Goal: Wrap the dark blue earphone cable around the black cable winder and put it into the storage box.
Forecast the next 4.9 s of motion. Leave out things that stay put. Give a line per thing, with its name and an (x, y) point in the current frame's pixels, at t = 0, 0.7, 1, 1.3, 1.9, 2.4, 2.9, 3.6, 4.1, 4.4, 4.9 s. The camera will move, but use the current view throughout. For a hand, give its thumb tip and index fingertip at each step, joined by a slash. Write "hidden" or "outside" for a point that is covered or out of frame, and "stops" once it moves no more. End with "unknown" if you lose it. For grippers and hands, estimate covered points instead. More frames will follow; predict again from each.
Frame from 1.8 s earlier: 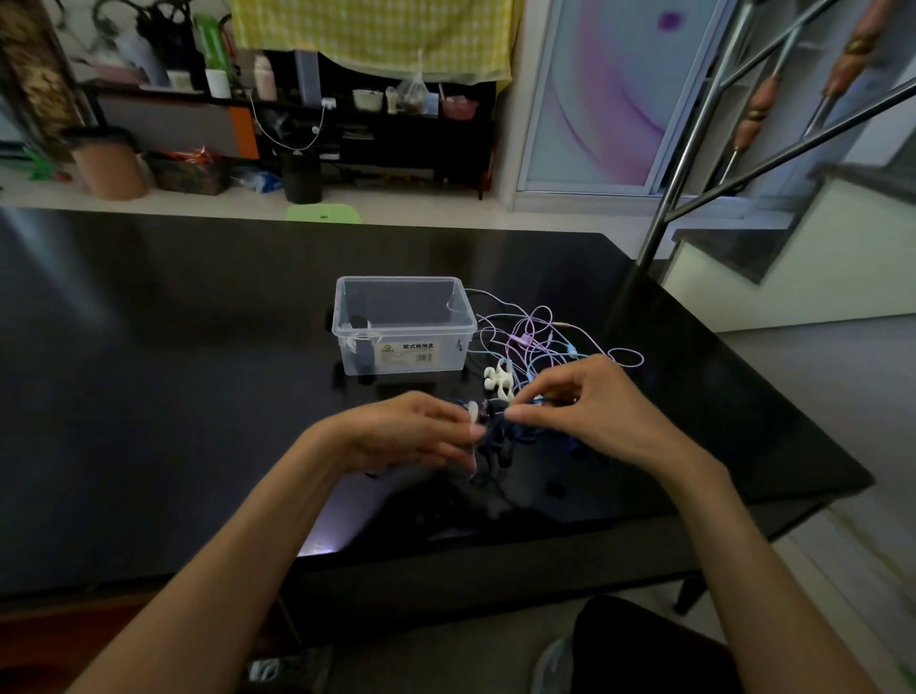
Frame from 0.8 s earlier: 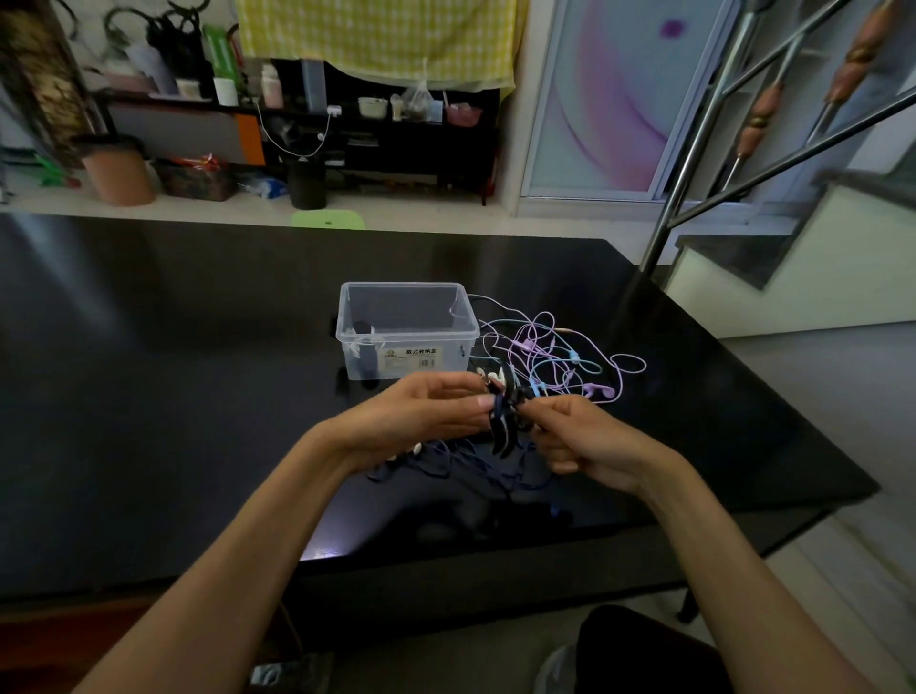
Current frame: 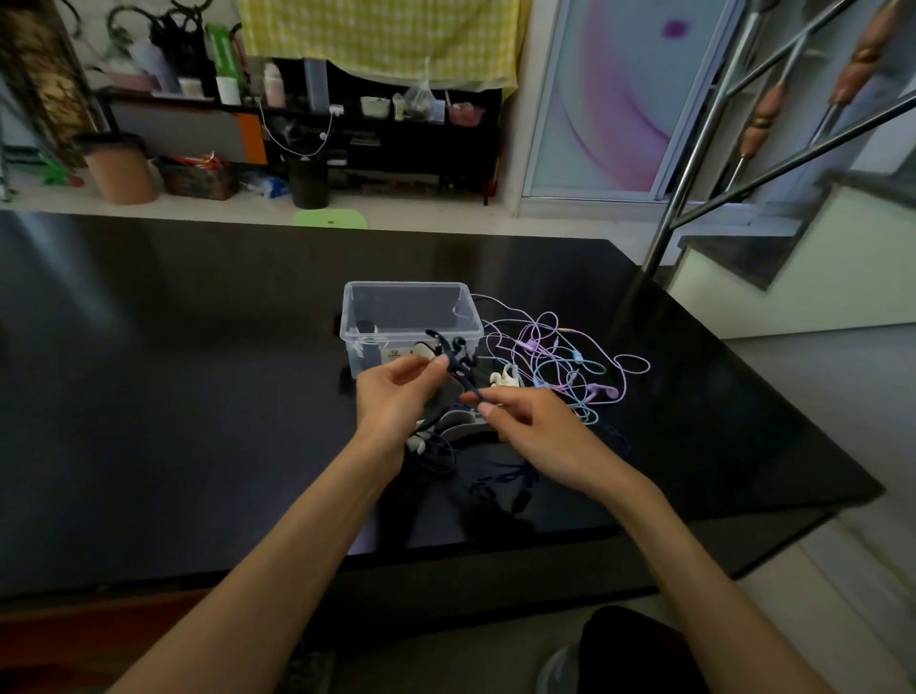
black cable winder: (455, 359) (490, 464) (511, 464) (486, 346) (401, 305) (386, 313) (469, 359) (458, 362) (495, 449) (501, 467) (496, 466)
dark blue earphone cable: (479, 396) (515, 453) (528, 450) (532, 406) (532, 415) (536, 439) (502, 453) (508, 462) (510, 454) stops
left hand: (445, 360)/(450, 370) (486, 459)/(507, 454) (496, 457)/(526, 444) (472, 352)/(491, 333) (393, 307)/(409, 295) (381, 315)/(393, 309) (467, 355)/(484, 360) (457, 361)/(459, 365) (494, 443)/(511, 438) (495, 457)/(517, 453) (489, 457)/(512, 453)
right hand: (479, 402)/(454, 395) (511, 452)/(513, 447) (530, 433)/(542, 465) (521, 386)/(537, 429) (547, 447)/(537, 384) (597, 447)/(608, 404) (493, 384)/(476, 386) (481, 386)/(472, 380) (506, 431)/(506, 416) (523, 432)/(519, 433) (516, 424)/(516, 452)

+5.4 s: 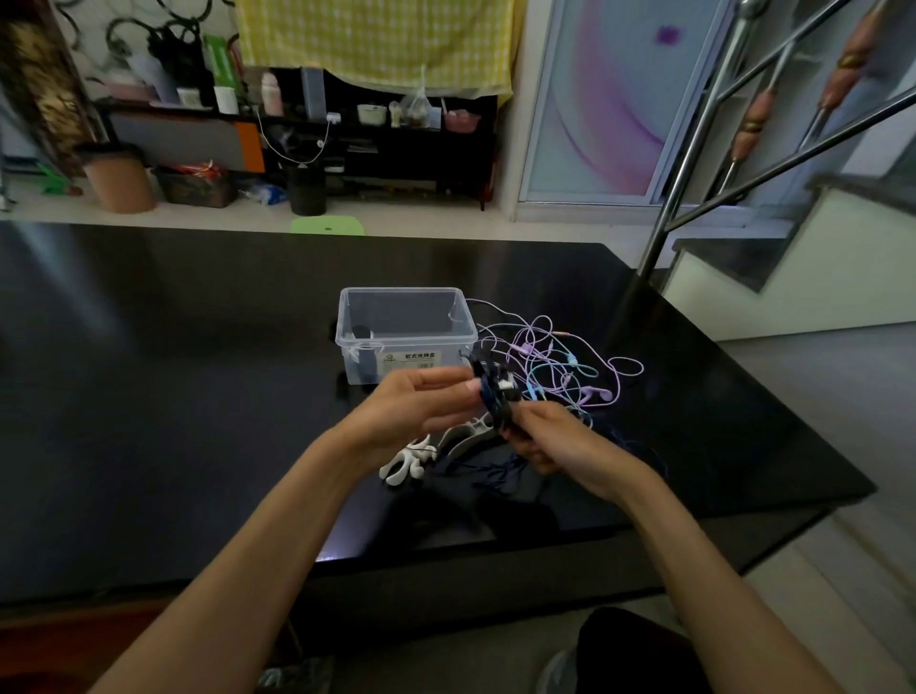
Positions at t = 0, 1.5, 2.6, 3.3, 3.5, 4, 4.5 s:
black cable winder: (494, 392) (448, 357) (486, 476) (491, 399) (482, 394) (455, 365) (466, 360)
dark blue earphone cable: (502, 432) (492, 374) (496, 461) (505, 420) (498, 419) (475, 391) (487, 373)
left hand: (480, 389)/(495, 378) (439, 360)/(452, 357) (481, 465)/(502, 460) (481, 395)/(500, 383) (471, 386)/(488, 376) (449, 370)/(467, 373) (457, 360)/(458, 364)
right hand: (496, 397)/(500, 434) (505, 362)/(480, 391) (499, 454)/(496, 445) (508, 387)/(505, 423) (496, 386)/(500, 424) (478, 393)/(472, 419) (496, 371)/(483, 413)

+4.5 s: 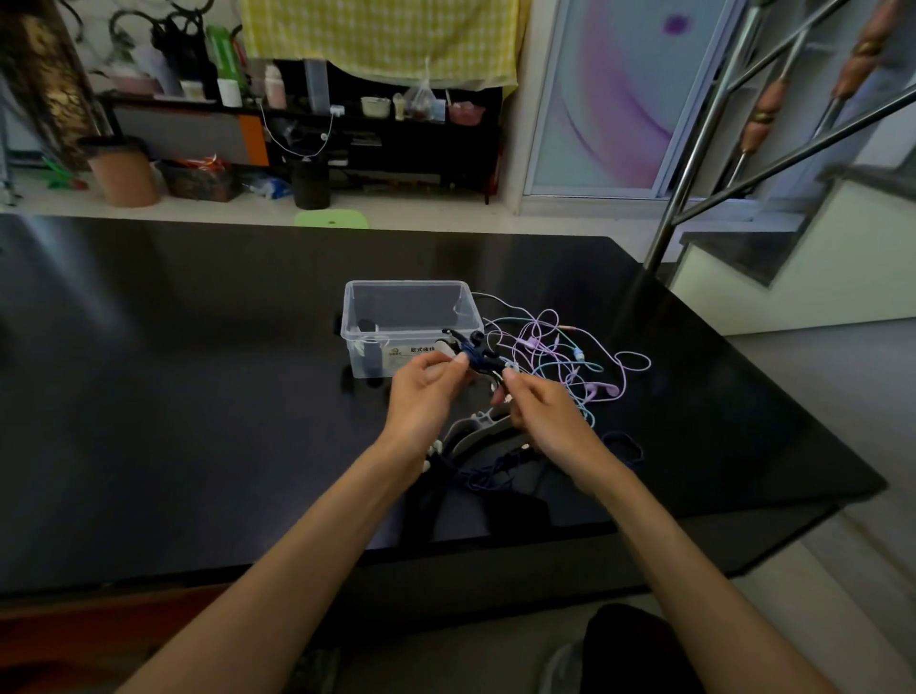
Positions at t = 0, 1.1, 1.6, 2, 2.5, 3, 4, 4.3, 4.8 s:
black cable winder: (472, 353) (496, 460) (509, 469) (444, 307) (355, 295) (482, 346) (467, 330) (472, 341) (495, 422)
dark blue earphone cable: (494, 366) (510, 448) (518, 456) (516, 386) (514, 390) (496, 385) (490, 357) (492, 359) (508, 424)
left hand: (463, 354)/(465, 357) (497, 444)/(517, 442) (504, 456)/(532, 448) (431, 305)/(451, 289) (349, 302)/(364, 289) (475, 341)/(496, 352) (456, 331)/(476, 334) (464, 342)/(482, 347) (493, 417)/(499, 419)
right hand: (503, 365)/(490, 407) (518, 428)/(508, 415) (531, 433)/(535, 458) (525, 418)/(535, 436) (613, 438)/(623, 398) (512, 355)/(477, 356) (497, 369)/(493, 370) (501, 360)/(493, 368) (496, 426)/(506, 417)

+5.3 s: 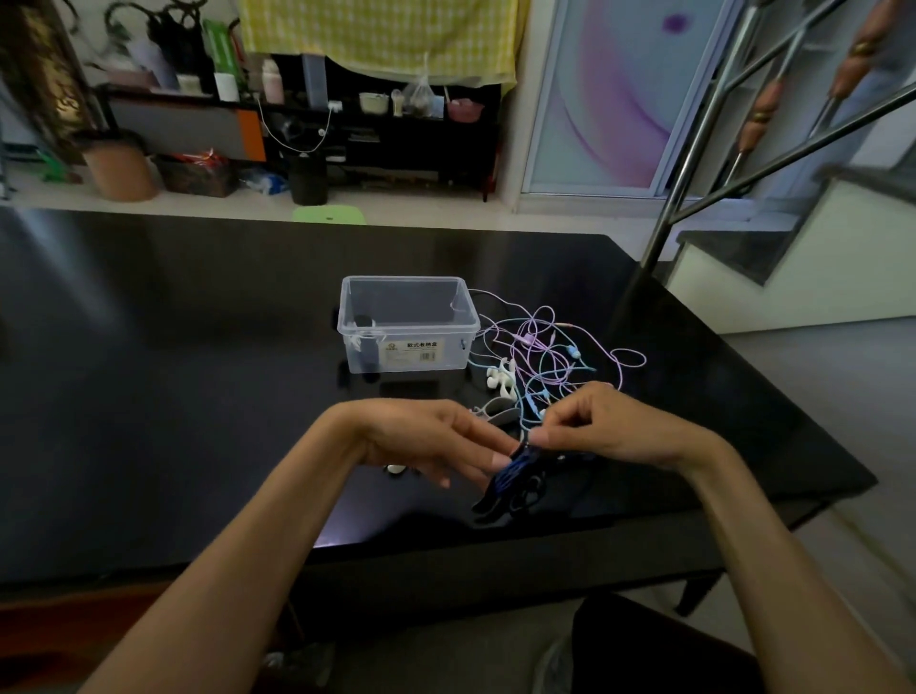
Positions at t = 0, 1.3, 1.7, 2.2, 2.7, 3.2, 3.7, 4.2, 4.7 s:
black cable winder: (512, 482) (495, 405) (503, 444) (509, 445) (509, 374) (462, 354) (484, 383) (504, 439) (523, 419)
dark blue earphone cable: (515, 465) (506, 412) (513, 453) (520, 451) (516, 398) (483, 380) (493, 386) (510, 439) (521, 410)
left hand: (504, 462)/(536, 458) (490, 397)/(501, 395) (502, 437)/(508, 427) (509, 437)/(524, 426) (499, 371)/(517, 364) (452, 352)/(462, 355) (476, 377)/(476, 371) (506, 427)/(526, 416) (508, 409)/(537, 397)
right hand: (520, 435)/(538, 459) (501, 412)/(516, 406) (526, 423)/(521, 416) (539, 421)/(533, 420) (518, 364)/(534, 403) (489, 395)/(485, 422) (502, 388)/(493, 376) (520, 431)/(525, 423) (540, 387)/(545, 426)

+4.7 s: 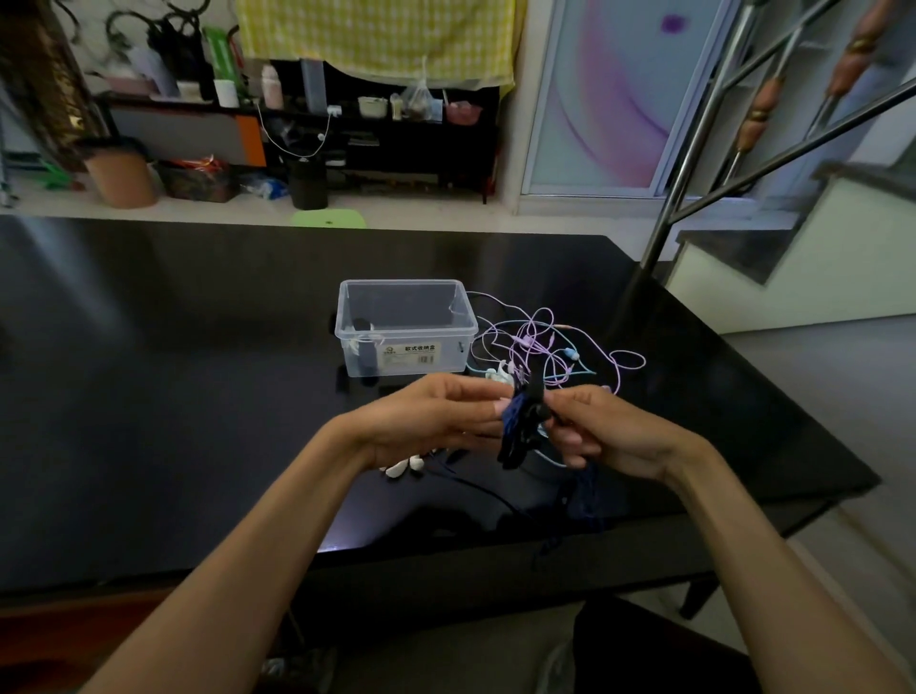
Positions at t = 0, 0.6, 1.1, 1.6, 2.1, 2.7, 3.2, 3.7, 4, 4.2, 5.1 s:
black cable winder: (521, 422) (454, 344) (453, 357) (489, 396) (502, 447) (517, 380) (486, 344) (435, 323) (399, 320) (423, 328) (394, 327)
dark blue earphone cable: (518, 414) (473, 366) (464, 374) (497, 401) (509, 439) (513, 390) (524, 372) (514, 379) (503, 362) (487, 381) (447, 375)
left hand: (505, 412)/(535, 400) (442, 344)/(459, 346) (445, 362)/(459, 358) (480, 391)/(479, 386) (501, 433)/(519, 428) (505, 376)/(537, 365) (474, 341)/(507, 330) (425, 326)/(442, 322) (391, 318)/(408, 306) (412, 323)/(429, 313) (386, 327)/(403, 320)
right hand: (537, 390)/(543, 429) (508, 372)/(480, 379) (481, 401)/(460, 416) (501, 404)/(498, 402) (522, 421)/(526, 432) (558, 329)/(561, 399) (530, 366)/(514, 392) (542, 434)/(527, 393) (584, 398)/(585, 369) (576, 440)/(566, 374) (453, 410)/(456, 360)

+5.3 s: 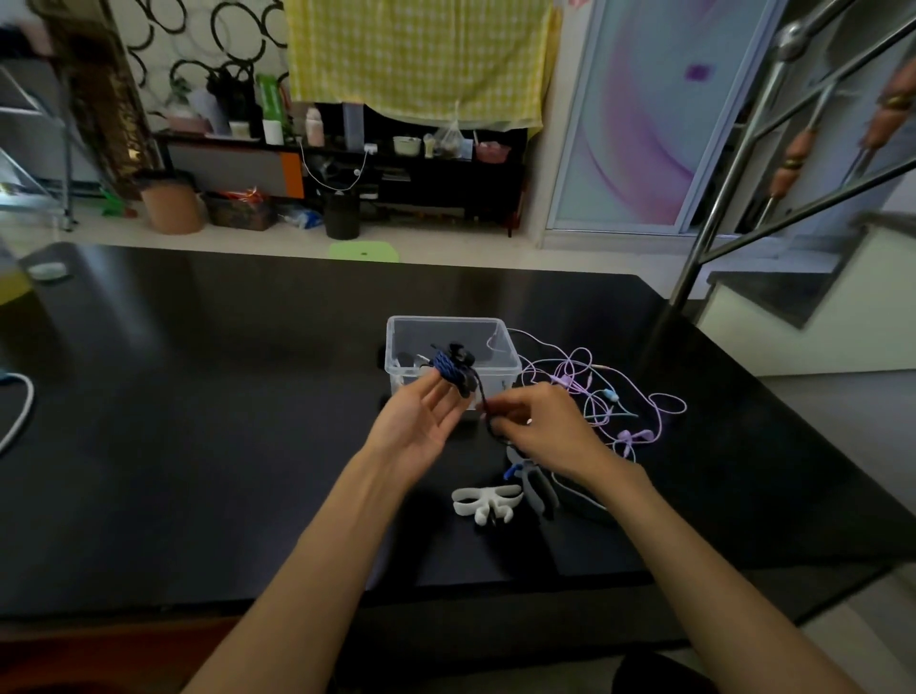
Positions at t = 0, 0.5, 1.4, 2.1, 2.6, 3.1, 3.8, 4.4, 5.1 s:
black cable winder: (454, 368) (435, 378) (431, 379) (430, 377) (413, 370) (384, 368) (457, 370) (500, 398) (490, 410)
dark blue earphone cable: (484, 405) (505, 393) (516, 396) (509, 397) (537, 374) (512, 390) (491, 418) (512, 422) (496, 422)
left hand: (447, 366)/(464, 361) (434, 378)/(448, 371) (432, 380)/(441, 371) (430, 376)/(437, 367) (414, 371)/(420, 361) (383, 370)/(389, 358) (448, 363)/(473, 357) (491, 401)/(512, 399) (481, 403)/(487, 421)
right hand: (494, 422)/(475, 396) (535, 398)/(547, 387) (551, 397)/(557, 381) (550, 396)/(546, 410) (600, 347)/(596, 381) (614, 395)/(605, 411) (645, 471)/(652, 447) (517, 416)/(503, 428) (496, 427)/(489, 449)

